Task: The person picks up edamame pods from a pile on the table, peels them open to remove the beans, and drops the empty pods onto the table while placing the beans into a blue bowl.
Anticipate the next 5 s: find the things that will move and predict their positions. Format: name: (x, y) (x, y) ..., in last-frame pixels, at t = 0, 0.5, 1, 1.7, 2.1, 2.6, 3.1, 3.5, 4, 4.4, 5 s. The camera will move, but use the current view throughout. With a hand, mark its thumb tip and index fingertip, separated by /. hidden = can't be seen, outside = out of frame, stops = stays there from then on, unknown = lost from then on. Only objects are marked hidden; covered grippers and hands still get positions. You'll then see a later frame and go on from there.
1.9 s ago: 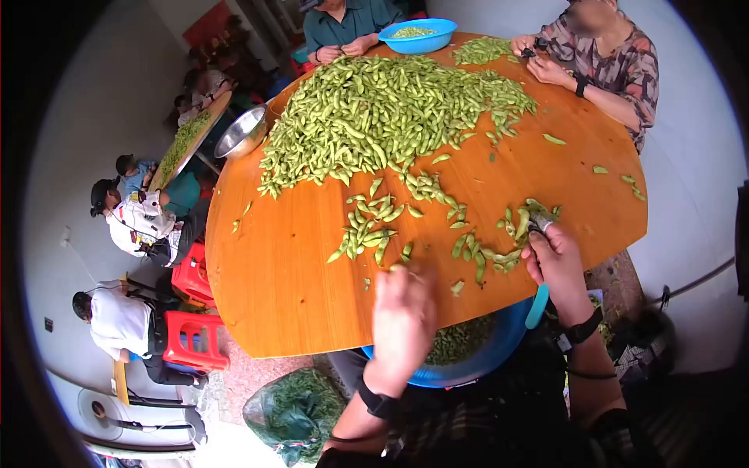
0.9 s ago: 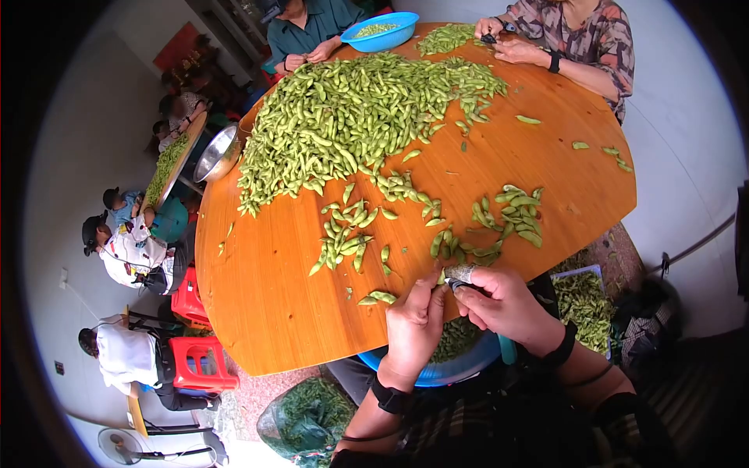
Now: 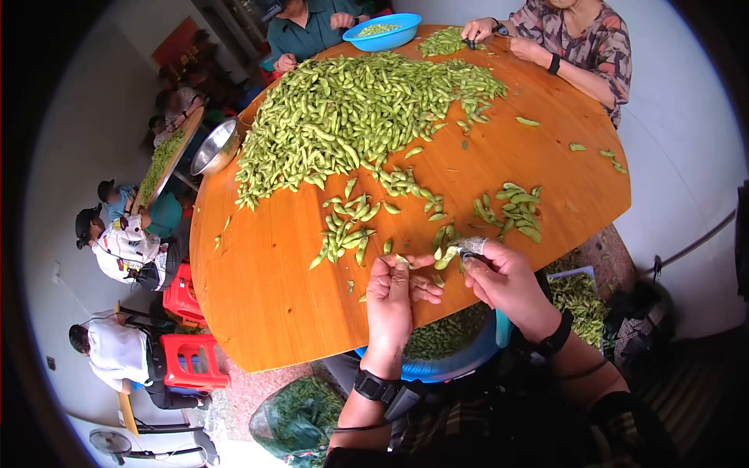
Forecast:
small peeling knife with teal handle: (485, 281) (502, 259) (495, 298) (486, 302) (468, 299) (476, 255) (518, 210) (504, 233) (492, 239) (502, 244) (480, 297)
green edamame pod: (446, 257) (457, 265) (462, 296) (454, 300) (453, 292) (449, 256) (494, 198) hidden hidden hidden hidden
green edamame pod: (383, 289) (383, 289) (383, 289) (383, 289) (383, 289) (383, 289) (383, 289) (383, 289) (383, 289) (383, 289) (421, 287)
left hand: (403, 260)/(414, 259) (436, 275)/(434, 270) (463, 297)/(458, 295) (439, 291)/(449, 285) (451, 290)/(456, 276) (446, 274)/(441, 254) (439, 302)/(436, 279) (451, 276)/(446, 266) (425, 266)/(419, 262) (455, 325)/(457, 313) (416, 295)/(418, 280)
right hand: (468, 266)/(456, 254) (477, 266)/(480, 242) (472, 309)/(478, 303) (471, 309)/(477, 297) (465, 305)/(471, 294) (461, 263)/(480, 263) (495, 217)/(502, 216) (495, 239)/(500, 227) (485, 247)/(492, 240) (494, 255)/(500, 252) (465, 300)/(460, 300)

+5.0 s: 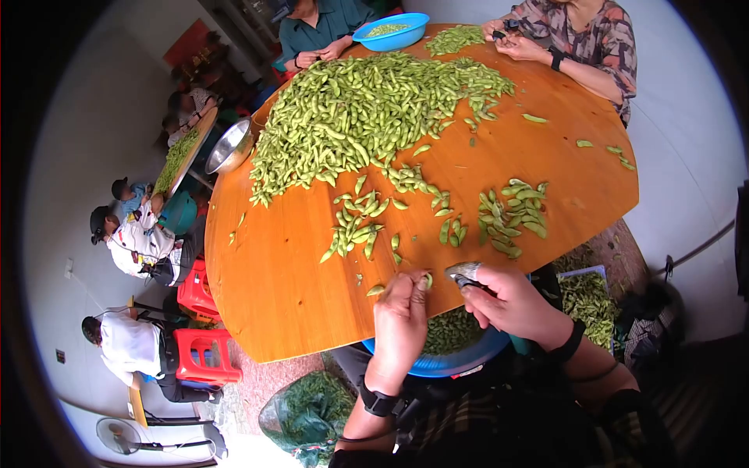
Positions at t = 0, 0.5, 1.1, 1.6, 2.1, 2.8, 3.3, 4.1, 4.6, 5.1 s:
small peeling knife with teal handle: (482, 290) (484, 293) (481, 295) (479, 289) (475, 269) (474, 285) (518, 224) (475, 294) (502, 270) (491, 274)
green edamame pod: (426, 281) (451, 282) (438, 280) (440, 274) (450, 270) (454, 279) (491, 221) hidden hidden hidden
green edamame pod: (376, 290) (376, 290) (376, 290) (376, 290) (376, 290) (376, 290) (376, 290) (435, 278) (469, 242) hidden
green edamame pod: (396, 241) (396, 241) (396, 241) (396, 241) (396, 241) (396, 241) (396, 241) (396, 241) (396, 241) (416, 255)
left hand: (420, 288)/(423, 273) (450, 295)/(447, 261) (426, 281)/(439, 264) (418, 272)/(431, 261) (434, 264)/(446, 258) (448, 273)/(451, 270) (464, 312)/(467, 302) (433, 286)/(437, 271) (412, 265)/(408, 253) (404, 264)/(404, 256)
right hand: (466, 293)/(462, 293) (466, 295)/(465, 300) (461, 287)/(452, 293) (464, 284)/(450, 270) (455, 278)/(462, 277) (461, 285)/(475, 281) (502, 230)/(518, 234) (457, 293)/(443, 289) (487, 261)/(473, 249) (478, 267)/(465, 263)

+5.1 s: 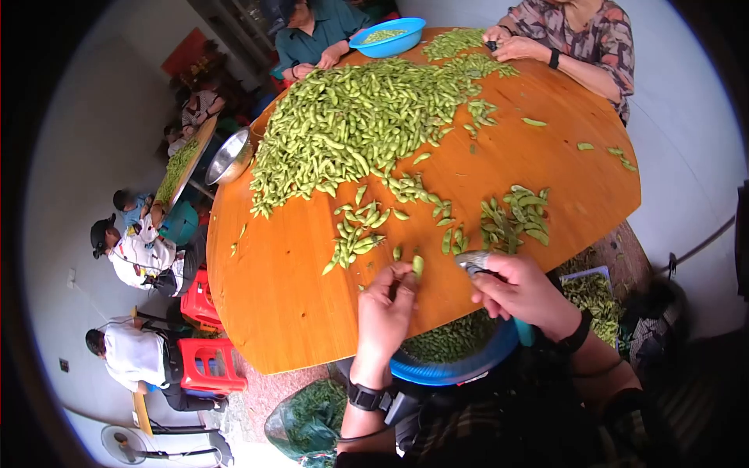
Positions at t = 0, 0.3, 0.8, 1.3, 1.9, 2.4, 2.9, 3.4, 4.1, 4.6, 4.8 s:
small peeling knife with teal handle: (494, 284) (485, 296) (484, 307) (481, 309) (468, 307) (465, 314) (466, 307) (459, 285) (451, 288) (448, 289) (464, 274)
green edamame pod: (418, 266) (444, 280) (445, 287) (446, 291) (434, 289) (431, 296) (425, 287) (436, 281) (432, 289) (427, 293) (435, 276)
left hand: (406, 276)/(407, 267) (441, 295)/(441, 269) (446, 300)/(444, 274) (446, 303)/(446, 285) (416, 290)/(423, 283) (436, 292)/(436, 291) (428, 292)/(431, 271) (438, 307)/(426, 266) (426, 296)/(436, 280) (424, 302)/(426, 283) (428, 291)/(427, 270)
right hand: (481, 278)/(468, 274) (466, 295)/(460, 301) (466, 304)/(468, 315) (463, 305)/(457, 307) (449, 298)/(437, 288) (447, 308)/(442, 309) (447, 299)/(441, 300) (438, 292)/(450, 294) (435, 293)/(437, 293) (434, 292)/(441, 295) (445, 274)/(452, 279)

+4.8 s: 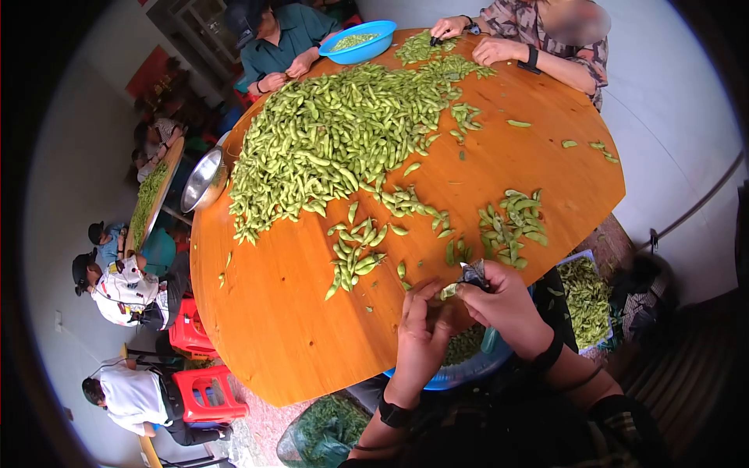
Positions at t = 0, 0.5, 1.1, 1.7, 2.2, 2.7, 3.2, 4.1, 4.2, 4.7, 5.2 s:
small peeling knife with teal handle: (479, 287) (481, 280) (492, 285) (479, 295) (469, 309) (497, 279) (492, 280) (506, 242) (508, 237) (495, 305) (492, 308)
green edamame pod: (448, 291) (460, 288) (467, 294) (456, 299) (452, 305) (473, 289) (471, 285) (494, 240) hidden hidden hidden
green edamame pod: hidden hidden hidden hidden hidden hidden hidden hidden (348, 277) (458, 293) (459, 297)
left hand: (440, 306)/(437, 286) (455, 306)/(453, 292) (463, 312)/(461, 294) (443, 296)/(449, 289) (446, 302)/(447, 301) (450, 331)/(451, 326) (462, 337)/(463, 325) (371, 277)/(366, 267) (383, 278)/(376, 269) (456, 305)/(451, 299) (460, 309)/(456, 304)
right hand: (459, 289)/(467, 293) (464, 292)/(481, 290) (473, 293)/(478, 295) (462, 304)/(476, 299) (461, 312)/(475, 307) (477, 295)/(497, 291) (479, 287)/(501, 285) (502, 252)/(498, 235) (504, 248)/(498, 233) (482, 307)/(486, 319) (478, 307)/(470, 305)

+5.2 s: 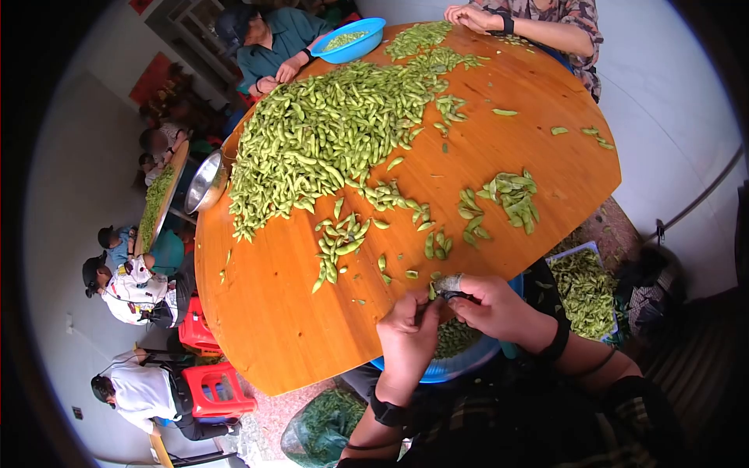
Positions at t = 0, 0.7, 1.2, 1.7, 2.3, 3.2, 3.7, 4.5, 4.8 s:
small peeling knife with teal handle: (467, 301) (474, 273) (497, 241) (465, 294) (467, 301) (445, 291) (450, 299) (458, 300) (453, 308)
green edamame pod: (433, 289) (451, 262) hidden hidden hidden hidden hidden hidden hidden
green edamame pod: hidden hidden (328, 231) (429, 278) (432, 293) (416, 296) (412, 295) (423, 301) (426, 309)
left hand: (435, 302)/(431, 296) (427, 322)/(425, 309) (343, 254)/(343, 245) (429, 297)/(426, 266) (431, 304)/(434, 283) (423, 298)/(418, 289) (421, 301)/(411, 276) (426, 311)/(429, 287) (413, 305)/(429, 292)
right hand: (452, 300)/(444, 298) (472, 277)/(462, 266) (491, 245)/(491, 243) (450, 295)/(455, 307) (456, 303)/(445, 306) (447, 300)/(443, 288) (444, 304)/(442, 306) (446, 309)/(442, 311) (446, 311)/(440, 311)

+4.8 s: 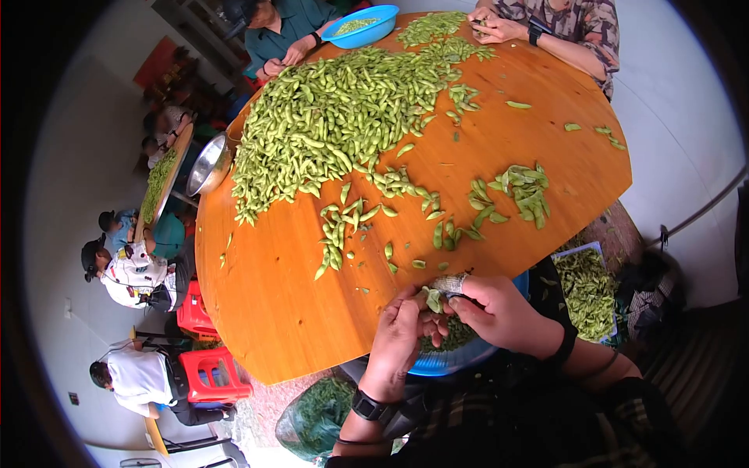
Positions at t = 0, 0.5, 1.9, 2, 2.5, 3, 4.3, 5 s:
small peeling knife with teal handle: (462, 301) (464, 302) (462, 278) (438, 291) (457, 303) (464, 311) (483, 281) (538, 224)
green edamame pod: hidden hidden (388, 274) (412, 286) (417, 294) (432, 297) (457, 278) (511, 210)
left hand: (420, 296)/(437, 283) (429, 297)/(444, 280) (385, 289)/(381, 276) (411, 297)/(405, 281) (426, 303)/(418, 289) (432, 311)/(429, 279) (433, 321)/(440, 299) (445, 314)/(449, 302)
right hand: (455, 304)/(448, 304) (458, 304)/(445, 298) (461, 285)/(443, 263) (442, 300)/(425, 280) (453, 312)/(459, 316) (453, 317)/(453, 322) (480, 285)/(467, 269) (524, 219)/(518, 217)

